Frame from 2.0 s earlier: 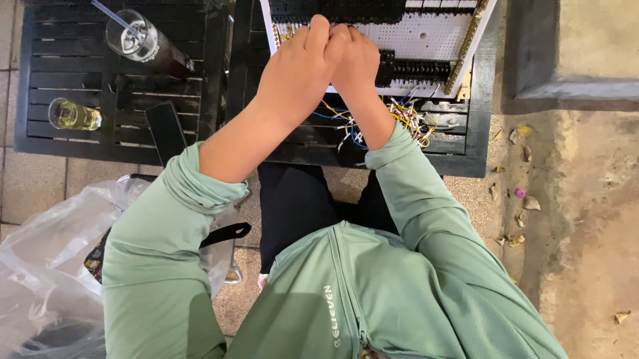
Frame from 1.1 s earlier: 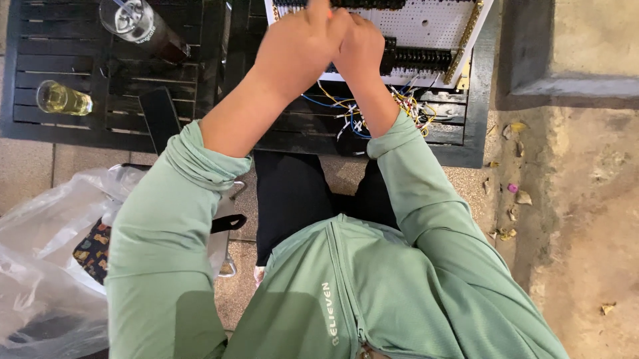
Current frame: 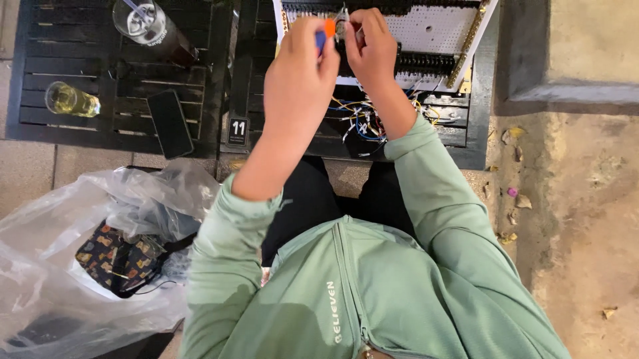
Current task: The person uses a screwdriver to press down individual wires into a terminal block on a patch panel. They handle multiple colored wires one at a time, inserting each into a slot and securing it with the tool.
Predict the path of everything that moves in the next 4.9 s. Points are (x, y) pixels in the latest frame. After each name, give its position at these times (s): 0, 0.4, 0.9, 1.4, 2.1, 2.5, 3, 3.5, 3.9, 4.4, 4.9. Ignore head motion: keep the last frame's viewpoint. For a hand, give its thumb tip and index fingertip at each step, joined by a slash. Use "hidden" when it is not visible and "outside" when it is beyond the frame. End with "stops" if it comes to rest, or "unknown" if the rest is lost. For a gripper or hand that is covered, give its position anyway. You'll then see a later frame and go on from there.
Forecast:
orange and blue screwdriver: (327, 30) (322, 75) (327, 76) (332, 76) (332, 61) (333, 74) (333, 84) (327, 70) (325, 75) (331, 72) (333, 73)
short black jumper wire: (344, 17) (332, 21) (340, 20) stops
left hand: (328, 45)/(324, 32) (325, 90)/(321, 78) (331, 100)/(331, 86) (338, 91)/(333, 85) (330, 69)/(333, 63) (330, 100)/(331, 73) (337, 91)/(352, 101) (325, 64)/(320, 79) (325, 75)/(333, 84) (336, 75)/(327, 83) (329, 83)/(334, 92)
right hand: (349, 23)/(350, 23) (336, 18)/(336, 17) (346, 39)/(346, 19) (348, 39)/(346, 21) (346, 40)/(345, 21) (346, 38)/(344, 22) (346, 40)/(345, 25) (345, 40)/(344, 25) (348, 41)/(343, 25) (337, 32)/(345, 25) (336, 32)/(343, 22)

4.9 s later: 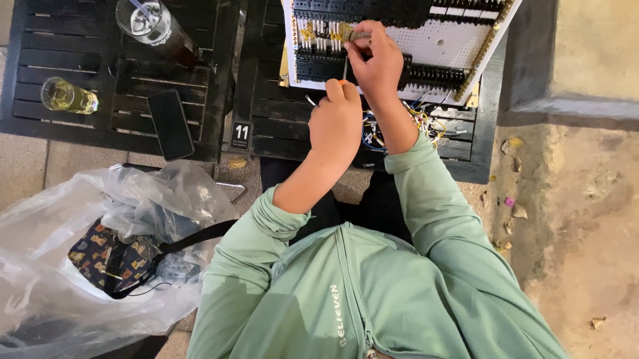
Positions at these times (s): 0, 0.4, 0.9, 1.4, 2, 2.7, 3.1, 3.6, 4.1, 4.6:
orange and blue screwdriver: (343, 84) (340, 88) (344, 82) (312, 138) (333, 145) (355, 55) (342, 55) (338, 45) (331, 49) (329, 47)
short black jumper wire: (352, 32) (353, 31) (356, 36) (327, 32) (327, 32) hidden hidden hidden hidden hidden
left hand: (339, 94)/(344, 104) (348, 103)/(342, 73) (346, 94)/(343, 93) (312, 142)/(307, 137) (352, 154)/(334, 125) (339, 36)/(329, 42) (322, 35)/(330, 41) (323, 43)/(330, 40) (329, 43)/(328, 43) (340, 46)/(334, 43)
right hand: (348, 42)/(356, 33) (351, 39)/(356, 28) (352, 39)/(359, 31) (386, 124)/(401, 85) (334, 146)/(332, 123) (340, 56)/(353, 48) (327, 56)/(340, 47) (325, 35)/(335, 33) (328, 31)/(320, 29) (314, 50)/(325, 34)

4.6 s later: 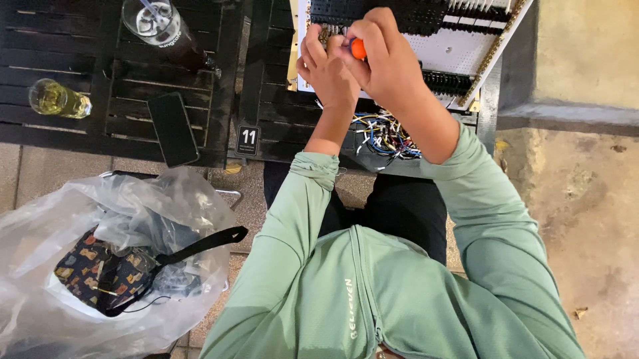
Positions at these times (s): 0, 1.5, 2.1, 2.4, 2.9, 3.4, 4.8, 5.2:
orange and blue screwdriver: (356, 47) (357, 34) (366, 36) (365, 32) (369, 42) (367, 54) (357, 94) (358, 97)
left hand: (352, 47)/(346, 44) (349, 44)/(346, 45) (354, 44)/(346, 45) (351, 40)/(343, 40) (355, 37)/(346, 43) (347, 56)/(342, 53) (371, 129)/(368, 107) (370, 132)/(370, 111)
right hand: (342, 50)/(354, 34) (322, 51)/(366, 21) (378, 41)/(364, 29) (360, 53)/(360, 43) (361, 68)/(363, 67) (379, 79)/(362, 76) (356, 129)/(348, 125) (356, 134)/(349, 129)

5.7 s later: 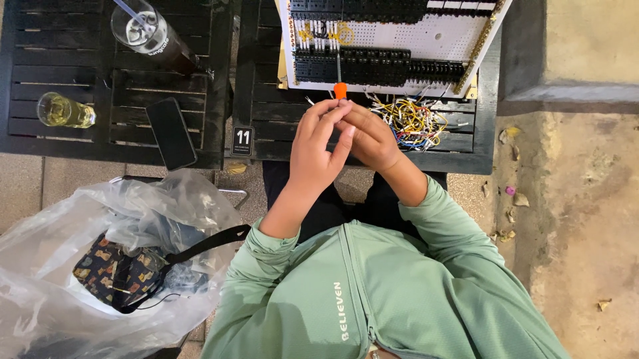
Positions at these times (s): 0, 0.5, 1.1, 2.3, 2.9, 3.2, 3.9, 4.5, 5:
orange and blue screwdriver: (340, 92) (344, 76) (335, 79) (330, 89) (339, 80) (343, 80) (332, 88) (344, 84) (338, 70)
left hand: (352, 128)/(350, 105) (335, 118)/(327, 94) (349, 64)/(328, 23) (317, 58)/(311, 25) (349, 69)/(308, 26) (344, 64)/(310, 26) (355, 70)/(310, 26) (346, 67)/(311, 26) (346, 73)/(310, 26)
right hand: (342, 124)/(336, 120) (330, 91)/(355, 89) (327, 91)/(339, 82) (310, 96)/(319, 71) (329, 111)/(337, 103) (346, 95)/(334, 88) (317, 117)/(333, 107) (339, 97)/(334, 66) (332, 82)/(325, 89)

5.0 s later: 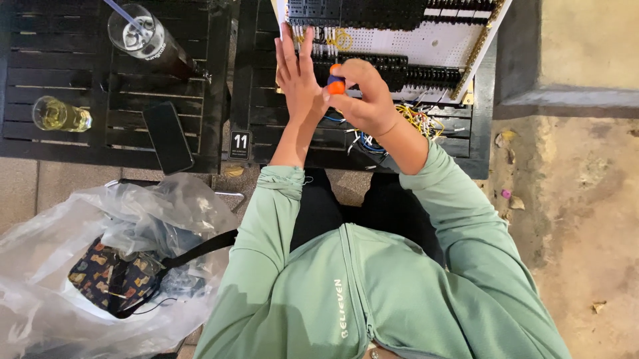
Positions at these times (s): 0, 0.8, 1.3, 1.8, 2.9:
left hand: (344, 79)/(308, 33) (333, 65)/(308, 33) (337, 67)/(309, 33) (327, 84)/(329, 58) (340, 107)/(337, 87)
right hand: (331, 88)/(324, 96) (336, 92)/(317, 97) (340, 84)/(322, 86) (335, 84)/(334, 63) (352, 52)/(359, 57)

